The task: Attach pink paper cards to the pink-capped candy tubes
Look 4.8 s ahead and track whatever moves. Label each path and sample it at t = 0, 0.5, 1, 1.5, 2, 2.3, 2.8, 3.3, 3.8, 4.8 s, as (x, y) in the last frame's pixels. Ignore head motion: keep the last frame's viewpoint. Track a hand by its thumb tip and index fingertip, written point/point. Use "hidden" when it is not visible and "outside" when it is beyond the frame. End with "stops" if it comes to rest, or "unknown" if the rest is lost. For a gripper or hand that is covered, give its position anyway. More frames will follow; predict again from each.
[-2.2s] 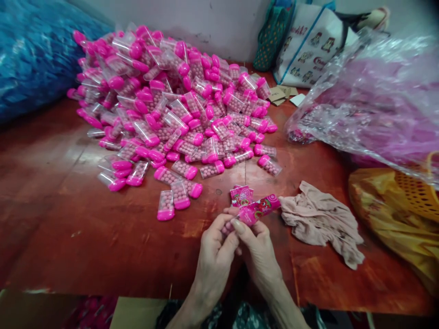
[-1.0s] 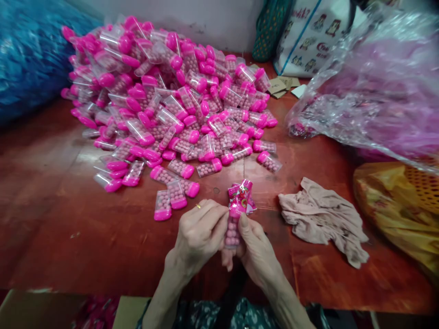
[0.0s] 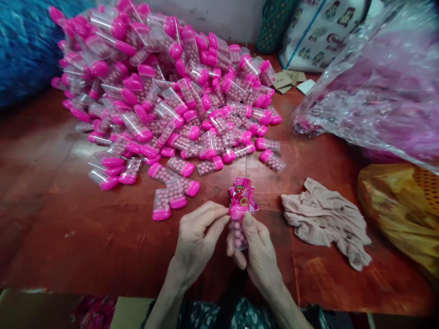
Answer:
clear candy tube with pink cap: (239, 230) (237, 229) (236, 228) (234, 225) (235, 223) (237, 222) (230, 225) stops
pink printed card sleeve: (239, 199) (238, 197) (239, 197) (238, 195) (234, 193) (235, 191) (230, 192) (232, 191) (229, 192) (229, 194)
left hand: (227, 218)/(235, 217) (225, 215)/(230, 224) (226, 217)/(230, 225) (226, 215)/(230, 223) (225, 214)/(229, 222) (227, 215)/(232, 216) (222, 213)/(227, 214) (223, 216)/(231, 208) (219, 210)/(220, 221) (230, 210)/(233, 207)
right hand: (244, 214)/(232, 234) (241, 213)/(230, 236) (240, 213)/(233, 233) (239, 212)/(231, 227) (241, 206)/(232, 228) (244, 205)/(234, 228) (236, 207)/(227, 229) (238, 206)/(228, 226) (231, 207)/(225, 222) (229, 218)/(230, 235)

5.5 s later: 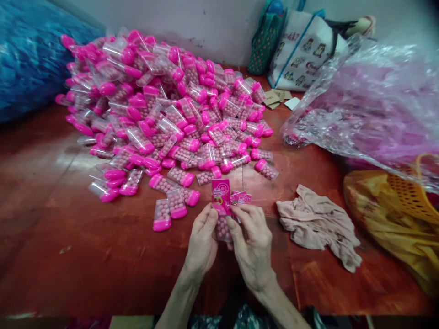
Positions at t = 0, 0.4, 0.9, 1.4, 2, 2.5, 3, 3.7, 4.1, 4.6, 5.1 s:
clear candy tube with pink cap: (223, 227) (228, 230) (229, 224) (234, 220) (236, 224) (235, 223) (241, 232) (234, 223) (232, 222) (231, 223) (229, 220)
pink printed card sleeve: (221, 196) (230, 198) (238, 200) (262, 209) (267, 219) (264, 217) (271, 216) (239, 197) (235, 197) (234, 195) (230, 194)
left hand: (219, 209)/(222, 210) (227, 217)/(228, 215) (233, 222)/(228, 209) (238, 227)/(234, 221) (242, 228)/(240, 224) (241, 228)/(240, 225) (237, 219)/(247, 218) (242, 224)/(230, 205) (241, 222)/(229, 205) (238, 221)/(225, 205) (234, 218)/(223, 203)
right hand: (235, 221)/(230, 210) (233, 216)/(227, 214) (233, 221)/(230, 217) (243, 213)/(244, 215) (251, 213)/(253, 211) (241, 212)/(243, 215) (259, 214)/(254, 213) (253, 225)/(243, 211) (248, 221)/(240, 212) (248, 220)/(238, 215) (248, 218)/(237, 218)

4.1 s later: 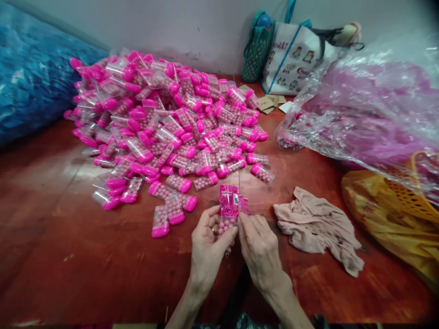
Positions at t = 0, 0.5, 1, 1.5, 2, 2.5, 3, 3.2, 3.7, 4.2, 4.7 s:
clear candy tube with pink cap: (226, 226) (225, 227) (223, 224) (232, 223) (226, 216) (223, 217) (221, 215) (221, 212) (226, 220) (225, 231) (238, 236)
pink printed card sleeve: (229, 201) (228, 200) (224, 198) (221, 199) (215, 197) (214, 199) (212, 196) (211, 194) (215, 198) (209, 206) (225, 208)
left hand: (234, 226)/(223, 210) (232, 225)/(220, 209) (228, 222)/(218, 208) (226, 219)/(227, 215) (219, 219)/(219, 215) (216, 216)/(218, 214) (211, 212)/(212, 218) (212, 212)/(213, 219) (214, 219)/(217, 226) (208, 234)/(213, 240) (222, 232)/(227, 241)
right hand: (241, 224)/(235, 216) (241, 224)/(232, 219) (241, 221)/(232, 222) (234, 224)/(229, 213) (230, 226)/(226, 207) (229, 227)/(224, 207) (223, 227)/(221, 205) (225, 228)/(223, 204) (230, 232)/(234, 209) (223, 245)/(223, 232) (239, 236)/(233, 244)

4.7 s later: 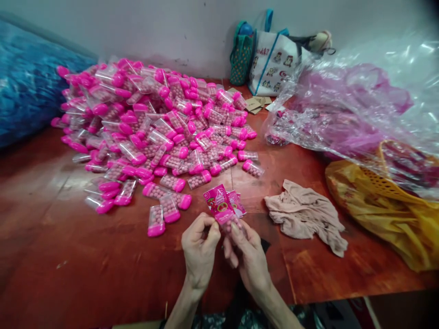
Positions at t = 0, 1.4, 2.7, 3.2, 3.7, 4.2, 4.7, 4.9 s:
clear candy tube with pink cap: (231, 226) (214, 242) (217, 234) (224, 230) (227, 233) (231, 233) stops
pink printed card sleeve: (218, 201) (205, 209) (215, 205) (235, 205) (250, 213) (249, 213) (251, 212) (253, 212)
left hand: (216, 224)/(220, 232) (204, 239)/(218, 234) (211, 212)/(223, 223) (231, 229)/(233, 233) (242, 235)/(241, 238) (242, 237)/(239, 238) (245, 244)/(245, 243) (244, 242)/(244, 240)
right hand: (232, 226)/(226, 234) (222, 240)/(216, 253) (234, 230)/(233, 220) (233, 219)/(230, 219) (234, 221)/(232, 227) (230, 222)/(230, 227) (231, 221)/(227, 228) (232, 223)/(229, 222)

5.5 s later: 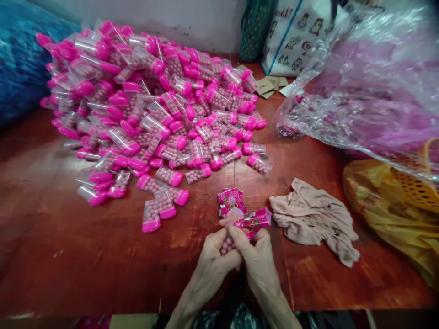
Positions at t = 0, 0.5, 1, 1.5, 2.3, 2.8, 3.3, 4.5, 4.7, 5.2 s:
clear candy tube with pink cap: (230, 241) (239, 238) (232, 238) (240, 238) (230, 234) (233, 237) (232, 227) (229, 231) (226, 234) (226, 237)
pink printed card sleeve: (254, 222) (266, 219) (257, 220) (267, 223) (245, 201) (231, 203) (225, 199) (215, 203) (211, 206) (215, 208)
left hand: (241, 250)/(242, 246) (250, 252)/(249, 246) (241, 248)/(240, 246) (253, 249)/(258, 234) (229, 215)/(236, 230) (227, 213)/(229, 217) (227, 212)/(234, 213) (224, 218)/(235, 209) (229, 223)/(237, 219) (225, 223)/(236, 220)
right hand: (229, 226)/(222, 224) (247, 216)/(246, 223) (231, 224)/(229, 234) (242, 218)/(241, 218) (232, 222)/(227, 215) (237, 216)/(228, 216) (226, 227)/(223, 239) (220, 233)/(215, 236) (218, 241)/(213, 230) (216, 239)/(210, 236)

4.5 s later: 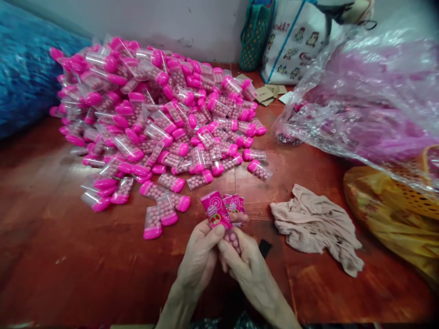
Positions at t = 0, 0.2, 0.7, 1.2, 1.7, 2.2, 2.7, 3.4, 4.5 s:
clear candy tube with pink cap: (230, 239) (228, 242) (227, 244) (226, 255) (219, 240) (234, 244) (232, 248) (235, 248) (228, 237)
pink printed card sleeve: (216, 210) (213, 213) (216, 215) (219, 223) (218, 215) (249, 217) (250, 224) (259, 228) (249, 214)
left hand: (226, 225)/(236, 216) (230, 230)/(238, 226) (227, 231)/(237, 228) (233, 248)/(243, 249) (231, 237)/(233, 237) (247, 257)/(247, 258) (245, 252)/(247, 254) (248, 253)/(250, 260) (237, 243)/(241, 243)
right hand: (222, 240)/(217, 244) (219, 249)/(214, 237) (217, 247)/(212, 244) (219, 257)/(214, 245) (238, 235)/(236, 221) (236, 228)/(232, 237) (227, 238)/(228, 242) (235, 229)/(235, 243) (243, 230)/(233, 224)

